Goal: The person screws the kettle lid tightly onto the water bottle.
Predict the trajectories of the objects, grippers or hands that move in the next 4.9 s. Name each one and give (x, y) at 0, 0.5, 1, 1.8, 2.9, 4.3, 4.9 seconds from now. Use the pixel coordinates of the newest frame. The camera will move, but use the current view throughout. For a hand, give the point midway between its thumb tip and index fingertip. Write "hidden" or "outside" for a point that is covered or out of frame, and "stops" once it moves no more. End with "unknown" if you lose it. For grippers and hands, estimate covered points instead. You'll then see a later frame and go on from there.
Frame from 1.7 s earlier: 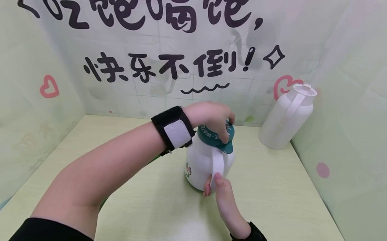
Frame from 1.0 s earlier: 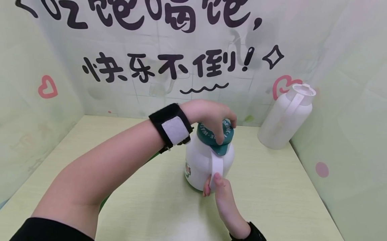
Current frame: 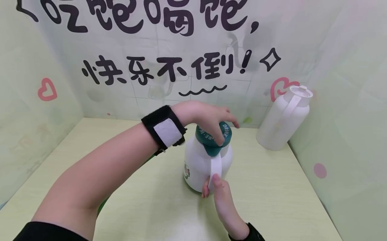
left hand: (224, 134) (220, 132) (219, 135) (218, 135) (214, 137) (222, 135) (218, 137)

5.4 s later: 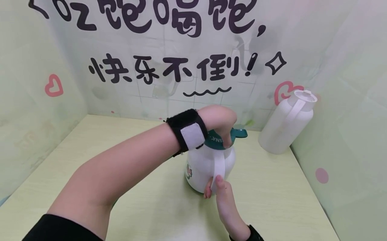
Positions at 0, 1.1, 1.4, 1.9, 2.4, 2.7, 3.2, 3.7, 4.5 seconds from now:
green kettle lid: (218, 139) (218, 137) (218, 137) (218, 137) (220, 141) (222, 143) (225, 145) (224, 145) (219, 145)
left hand: (220, 140) (222, 139) (222, 139) (222, 139) (233, 139) (235, 138) (237, 137) (236, 139) (234, 144)

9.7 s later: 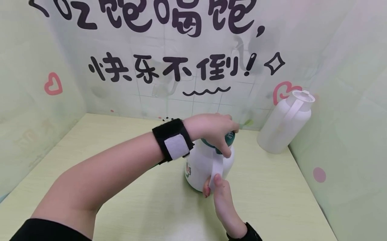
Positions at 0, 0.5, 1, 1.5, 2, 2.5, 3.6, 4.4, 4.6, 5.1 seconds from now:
green kettle lid: (218, 139) (222, 138) (217, 134) (217, 134) (217, 134) (218, 134) (241, 97) (243, 96) (241, 97) (241, 99)
short white kettle with cartoon print: (209, 166) (209, 166) (210, 166) (210, 166) (211, 166) (211, 166) (232, 127) stops
left hand: (228, 143) (231, 141) (205, 109) (184, 139) (189, 149) (188, 153) (212, 117) (216, 113) stops
right hand: (207, 182) (206, 182) (205, 181) (204, 179) (205, 181) (206, 181) (232, 137) (234, 127) stops

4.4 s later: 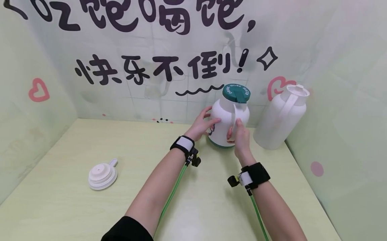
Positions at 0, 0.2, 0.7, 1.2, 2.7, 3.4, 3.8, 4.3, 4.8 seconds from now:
left hand: (210, 112) (210, 114) (210, 115) (210, 115) (208, 140) (207, 154) (207, 157) (214, 155) (220, 153)
right hand: (229, 126) (228, 127) (228, 128) (229, 127) (259, 125) (278, 115) (273, 113) (274, 115) (279, 116)

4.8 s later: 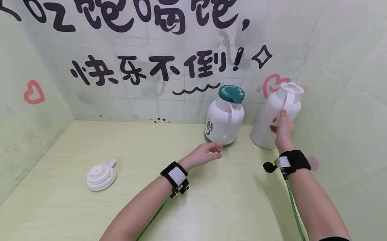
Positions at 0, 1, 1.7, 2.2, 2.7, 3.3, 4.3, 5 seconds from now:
tall white thermos jug: (277, 117) (278, 116) (277, 128) (266, 138) (258, 148) (236, 147) (209, 153) (202, 153)
left hand: (217, 151) (226, 132) (241, 120) (245, 131) (237, 140) (214, 139) (187, 146) (181, 148)
right hand: (274, 114) (284, 122) (286, 139) (279, 153) (265, 165) (240, 166) (204, 173) (198, 173)

